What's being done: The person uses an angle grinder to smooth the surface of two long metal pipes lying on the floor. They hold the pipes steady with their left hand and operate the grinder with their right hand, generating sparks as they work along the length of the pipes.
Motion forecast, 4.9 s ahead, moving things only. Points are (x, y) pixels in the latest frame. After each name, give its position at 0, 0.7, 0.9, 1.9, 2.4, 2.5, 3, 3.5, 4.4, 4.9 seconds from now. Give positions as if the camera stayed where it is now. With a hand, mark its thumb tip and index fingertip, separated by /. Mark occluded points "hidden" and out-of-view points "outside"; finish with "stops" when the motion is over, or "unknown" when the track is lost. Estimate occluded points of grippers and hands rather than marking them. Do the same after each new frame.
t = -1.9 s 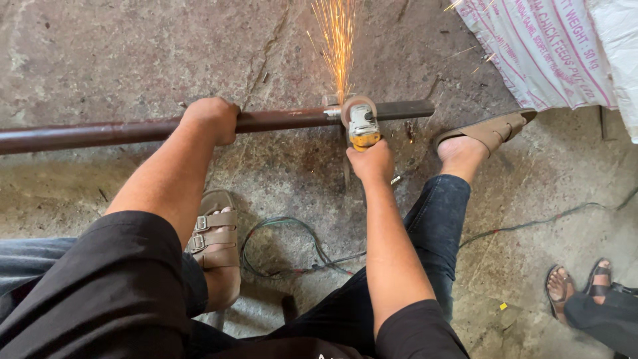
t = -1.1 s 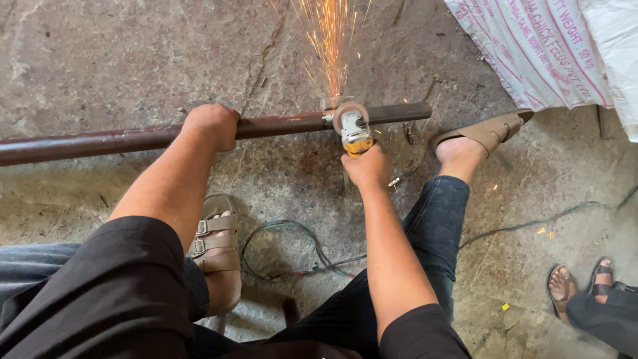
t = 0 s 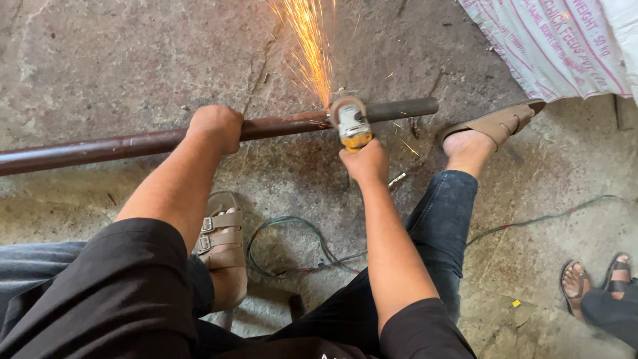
left hand: (228, 141)/(232, 134) (233, 138)/(236, 114) (235, 140)/(235, 123) (234, 138)/(235, 121) (234, 136)/(236, 118) (233, 136)/(236, 118) (234, 137)/(236, 120) (233, 134)/(236, 119) (231, 128)/(233, 117) (230, 130)/(233, 114)

